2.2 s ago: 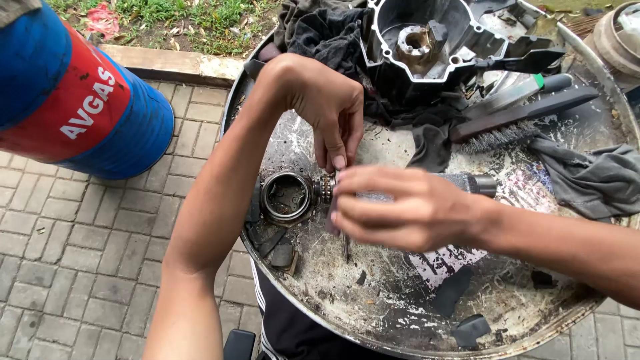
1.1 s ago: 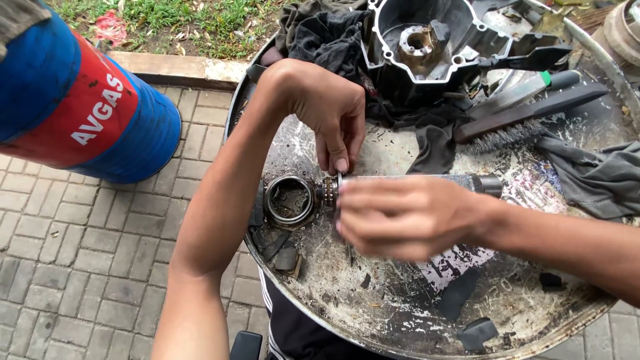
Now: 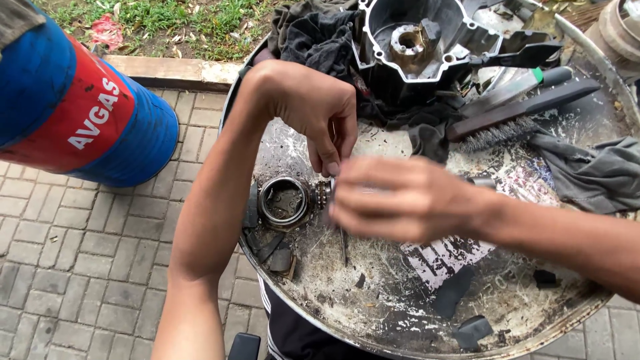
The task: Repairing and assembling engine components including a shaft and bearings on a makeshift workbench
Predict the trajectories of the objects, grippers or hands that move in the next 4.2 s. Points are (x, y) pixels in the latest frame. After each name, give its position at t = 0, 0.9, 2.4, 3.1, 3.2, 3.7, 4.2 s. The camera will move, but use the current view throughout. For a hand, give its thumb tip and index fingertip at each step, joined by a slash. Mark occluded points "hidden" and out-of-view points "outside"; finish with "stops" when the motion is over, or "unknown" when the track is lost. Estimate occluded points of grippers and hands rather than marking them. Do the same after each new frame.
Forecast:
small folded piece of sandpaper: (330, 208) (333, 182) (327, 212) (328, 187) (324, 220) (325, 207) (333, 176)
right hand: (335, 209)/(338, 210) (348, 181)/(341, 179) (333, 218)/(333, 219) (332, 188)/(333, 183) (326, 227)/(326, 227) (327, 208)/(337, 209) (345, 174)/(339, 173)

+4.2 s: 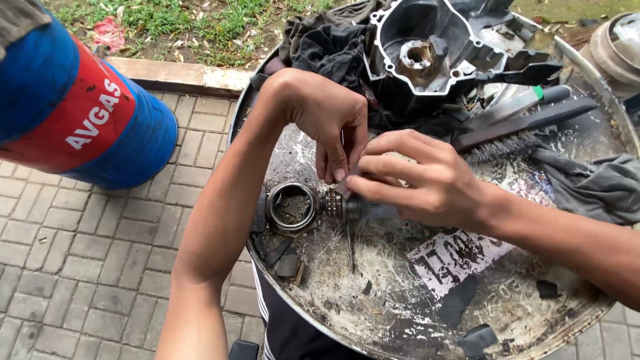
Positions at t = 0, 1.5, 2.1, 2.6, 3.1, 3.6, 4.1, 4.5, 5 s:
small folded piece of sandpaper: (346, 182) (334, 215) (355, 168) (341, 183) (340, 200) (341, 197) (335, 237) (343, 197) (349, 187)
right hand: (358, 180)/(352, 179) (334, 218)/(344, 212) (379, 153)/(363, 164) (346, 190)/(350, 181) (346, 204)/(344, 200) (345, 200)/(348, 193) (338, 233)/(343, 238) (350, 200)/(349, 196) (350, 199)/(353, 189)

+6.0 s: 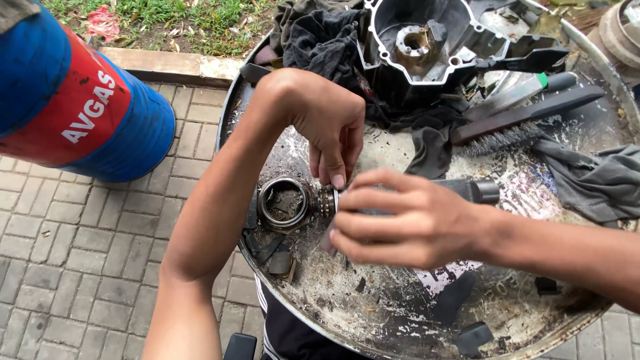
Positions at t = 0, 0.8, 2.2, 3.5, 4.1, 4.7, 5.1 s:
small folded piece of sandpaper: (329, 238) (340, 201) (324, 185) (331, 182) (347, 145) (334, 182) (331, 195)
short metal shaft with sprocket and bearing: (328, 200) (327, 198) (332, 195) (322, 185) (334, 184) (324, 183) (323, 184)
left hand: (336, 186)/(344, 183) (344, 181)/(344, 184) (345, 213)/(339, 171) (336, 201)/(342, 155) (339, 205)/(339, 158) (335, 190)/(342, 148) (337, 201)/(342, 161)
right hand: (335, 238)/(334, 238) (344, 205)/(341, 208) (350, 177)/(331, 179) (339, 186)/(339, 180) (367, 136)/(353, 143) (341, 184)/(341, 179) (342, 200)/(336, 194)

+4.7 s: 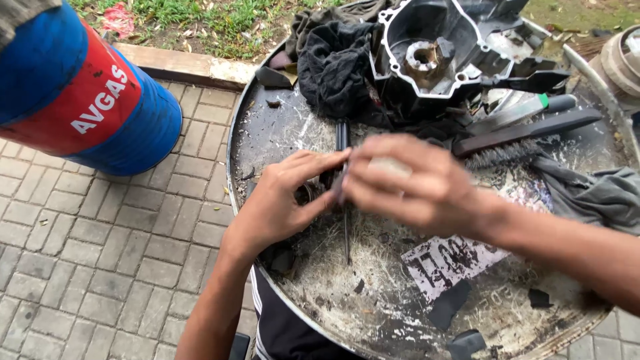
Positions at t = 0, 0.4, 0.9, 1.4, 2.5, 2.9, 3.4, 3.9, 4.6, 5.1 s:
small folded piece of sandpaper: (341, 183) (338, 195) (335, 207) (352, 160) (342, 197) (340, 198) (338, 207) (363, 151) (347, 174) (347, 176)
left hand: (340, 192)/(350, 152) (342, 203)/(349, 164) (338, 206)/(348, 163) (346, 211)/(348, 165) (340, 209)/(346, 163) (338, 205)/(346, 162) (335, 203)/(347, 160) (345, 209)/(349, 162) (343, 212)/(346, 165) (343, 214)/(345, 167)
right hand: (347, 186)/(348, 181) (348, 201)/(343, 195) (341, 208)/(339, 208) (374, 150)/(360, 153) (345, 191)/(347, 193) (346, 195)/(347, 198) (344, 212)/(340, 212) (366, 160)/(367, 146) (359, 188)/(346, 178) (362, 186)/(347, 183)

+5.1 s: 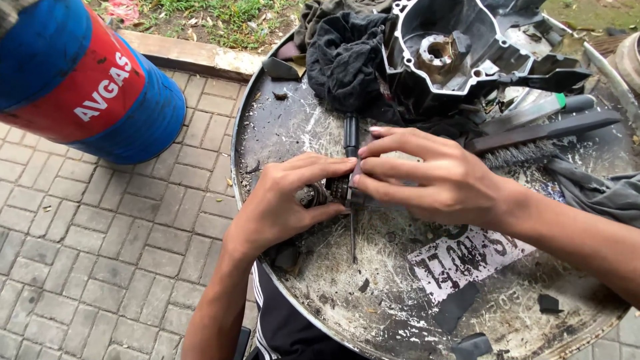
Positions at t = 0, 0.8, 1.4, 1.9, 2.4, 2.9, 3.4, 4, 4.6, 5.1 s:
small folded piece of sandpaper: (356, 174) (350, 194) (360, 168) (356, 175) (358, 171) (358, 168) (358, 166) (352, 186) (358, 171) (357, 171)
right hand: (371, 184)/(356, 181) (360, 200)/(352, 201) (361, 192)/(354, 186) (361, 181)/(355, 179) (362, 179)/(355, 177) (366, 178)/(356, 177) (362, 180)/(355, 177) (354, 203)/(350, 199) (361, 182)/(355, 179) (363, 183)/(355, 179)

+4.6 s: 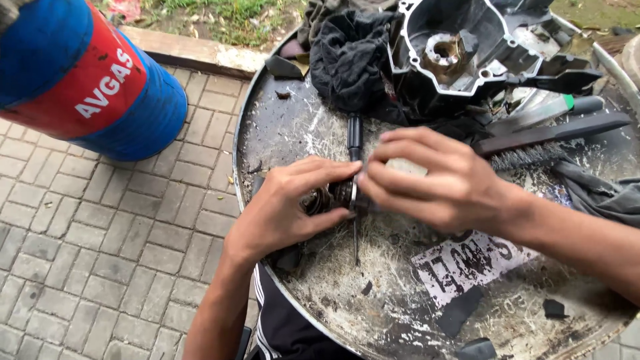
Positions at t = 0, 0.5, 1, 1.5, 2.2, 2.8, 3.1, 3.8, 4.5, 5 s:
small folded piece of sandpaper: (362, 172) (362, 172) (374, 155) (367, 167) (357, 188) (355, 193) (356, 195) (359, 187) (363, 179) (358, 184)
left hand: (352, 214)/(359, 165) (352, 213)/(359, 166) (366, 223)/(356, 155) (363, 227)/(357, 169) (358, 227)/(357, 161) (345, 227)/(354, 145) (339, 223)/(354, 145) (346, 224)/(355, 149) (348, 222)/(354, 151) (346, 220)/(350, 137)
right hand: (365, 183)/(360, 181) (367, 185)/(360, 181) (388, 167)/(371, 162) (379, 172)/(364, 172) (359, 206)/(358, 205) (352, 233)/(353, 230) (358, 241)/(350, 228) (355, 218)/(354, 213) (370, 188)/(362, 186) (362, 212)/(358, 212)

